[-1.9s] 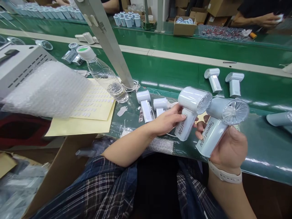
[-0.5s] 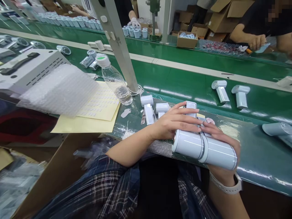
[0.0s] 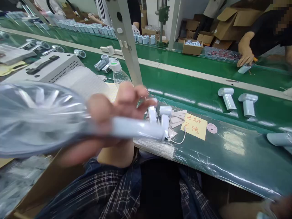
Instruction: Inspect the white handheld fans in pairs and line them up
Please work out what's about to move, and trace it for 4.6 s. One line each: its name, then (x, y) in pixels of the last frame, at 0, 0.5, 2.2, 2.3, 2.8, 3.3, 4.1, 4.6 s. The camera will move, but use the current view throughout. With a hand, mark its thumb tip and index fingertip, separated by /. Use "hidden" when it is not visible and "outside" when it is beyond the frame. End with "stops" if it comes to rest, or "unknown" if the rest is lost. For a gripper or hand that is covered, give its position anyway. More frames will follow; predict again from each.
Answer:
white handheld fan: (78, 123) (147, 105) (262, 135) stops
white handheld fan: (246, 156) (283, 159) (275, 138) stops
white handheld fan: (228, 98) (228, 98) hidden (215, 95) (178, 103) (170, 103) (169, 105) (170, 102)
white handheld fan: (248, 103) (248, 103) hidden (224, 93) (188, 104) (184, 101) stops
white charging cable: (179, 142) (179, 142) (179, 142) (179, 142) (179, 142) (173, 145) (172, 146) (178, 149)
left hand: (119, 119)/(142, 102) (167, 122)/(161, 101) (194, 112)/(189, 112) (196, 113)/(193, 112) (173, 98)/(186, 107) (159, 98)/(179, 108) (156, 102)/(178, 113) (164, 97)/(182, 105)

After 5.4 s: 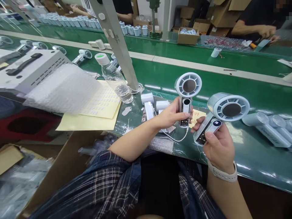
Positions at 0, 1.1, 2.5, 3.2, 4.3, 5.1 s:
white handheld fan: (187, 97) (183, 98) (195, 108) (189, 107) (199, 116) (201, 147)
white handheld fan: (219, 117) (213, 124) (218, 118) (209, 116) (220, 123) hidden
left hand: (194, 116)/(189, 104) (188, 108)/(184, 101) (192, 107)/(187, 108) (198, 112)/(195, 112) (200, 118)/(188, 114) (198, 135)/(205, 133)
right hand: (205, 129)/(206, 120) (207, 126)/(203, 122) (226, 120)/(208, 117) (222, 116)/(204, 118) (222, 122)/(215, 119) (207, 156)/(218, 138)

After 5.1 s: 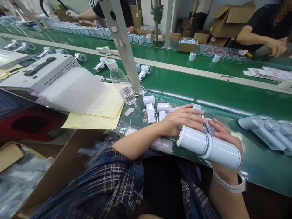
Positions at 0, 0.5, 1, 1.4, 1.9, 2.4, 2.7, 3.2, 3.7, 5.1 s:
white handheld fan: (194, 135) (99, 137) (142, 94) (200, 115) (220, 120) stops
white handheld fan: (222, 149) (227, 136) (231, 126) (214, 118) (226, 120) (239, 122) stops
white handheld fan: (150, 108) (150, 108) (150, 108) (150, 108) (152, 108) (157, 112) (164, 116) (166, 110) (159, 102) (145, 103)
white handheld fan: (163, 110) (163, 110) (163, 110) (163, 110) (163, 110) (169, 105) (178, 112) (178, 106) (169, 101) (156, 99)
white charging cable: (177, 141) (177, 141) (177, 141) (177, 141) (177, 141) (177, 141) (177, 141) (172, 146) (164, 142) (158, 140)
left hand: (196, 133)/(202, 132) (167, 130)/(160, 117) (157, 120)/(171, 92) (195, 127)/(190, 102) (154, 105)/(147, 94) unknown

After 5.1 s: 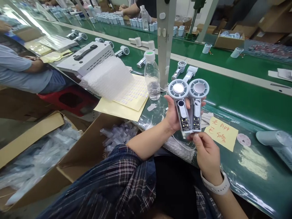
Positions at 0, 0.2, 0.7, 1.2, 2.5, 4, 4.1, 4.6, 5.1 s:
white handheld fan: (181, 103) (186, 107) (183, 101) (209, 124) (207, 106) (211, 115) (211, 115) (214, 117) (209, 115)
white handheld fan: (198, 102) (203, 104) (196, 100) (219, 133) (257, 133) (240, 136) (236, 138) (244, 137) (238, 136)
white charging cable: (183, 146) (183, 148) (199, 154) stops
small white wiping cloth: (207, 119) (207, 119) (207, 119) (235, 116) hidden (186, 110) stops
left hand: (165, 91)/(188, 110) (168, 96)/(193, 115) (167, 87)/(188, 105) (197, 108)/(205, 134) (202, 107)/(204, 110) (210, 128)/(207, 114) (211, 127)/(206, 114) (212, 131)/(209, 116) (212, 128)/(203, 115)
right hand: (193, 136)/(190, 143) (198, 133)/(195, 142) (195, 136)/(197, 137) (239, 113)/(229, 113) (219, 143)/(230, 130) (225, 143)/(223, 137) (223, 142)/(222, 139) (229, 142)/(226, 137) (226, 140)/(229, 136)

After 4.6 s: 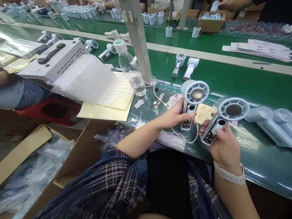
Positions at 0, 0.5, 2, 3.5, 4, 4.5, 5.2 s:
white handheld fan: (193, 102) (190, 101) (204, 120) (197, 114) (138, 99) (203, 118) (220, 116)
white handheld fan: (225, 118) (222, 118) (248, 146) hidden hidden (210, 142) (251, 113)
left hand: (196, 117)/(194, 103) (197, 114)/(188, 103) (206, 139)/(210, 126) (198, 140)/(191, 124) (176, 96)/(173, 79) (217, 144)/(202, 93) (189, 120)/(190, 112)
right hand: (214, 125)/(211, 121) (212, 124)/(215, 119) (259, 147)/(242, 137) unknown

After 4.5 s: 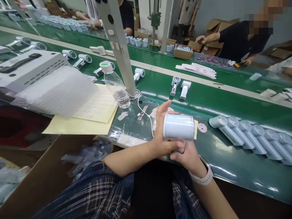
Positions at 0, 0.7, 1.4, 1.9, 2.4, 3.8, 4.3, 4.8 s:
white handheld fan: (179, 128) (192, 125) (201, 124) stops
white handheld fan: (182, 148) (210, 122) stops
white handheld fan: (175, 86) (175, 86) (151, 112) (148, 124) (134, 122) (123, 130) (125, 128) (136, 129)
white handheld fan: (185, 89) (185, 89) (160, 110) (161, 122) (146, 118) (135, 119) (137, 118) (135, 110)
white charging cable: (170, 151) (170, 151) (170, 151) (165, 158) (144, 164) (146, 162) (150, 164) hidden
left hand: (183, 148)/(174, 108) (169, 130)/(170, 123) (146, 110)/(160, 111) (135, 122)/(162, 124) (116, 121)/(148, 125) (103, 132)/(143, 132) (107, 130)/(145, 127) (129, 143)/(153, 131)
right hand: (172, 146)/(183, 115) (178, 94)/(183, 96) (156, 132)/(160, 121) (170, 142)/(173, 144) (152, 155)/(154, 153) (154, 145)/(156, 153) (155, 144)/(157, 153) (148, 140)/(155, 133)

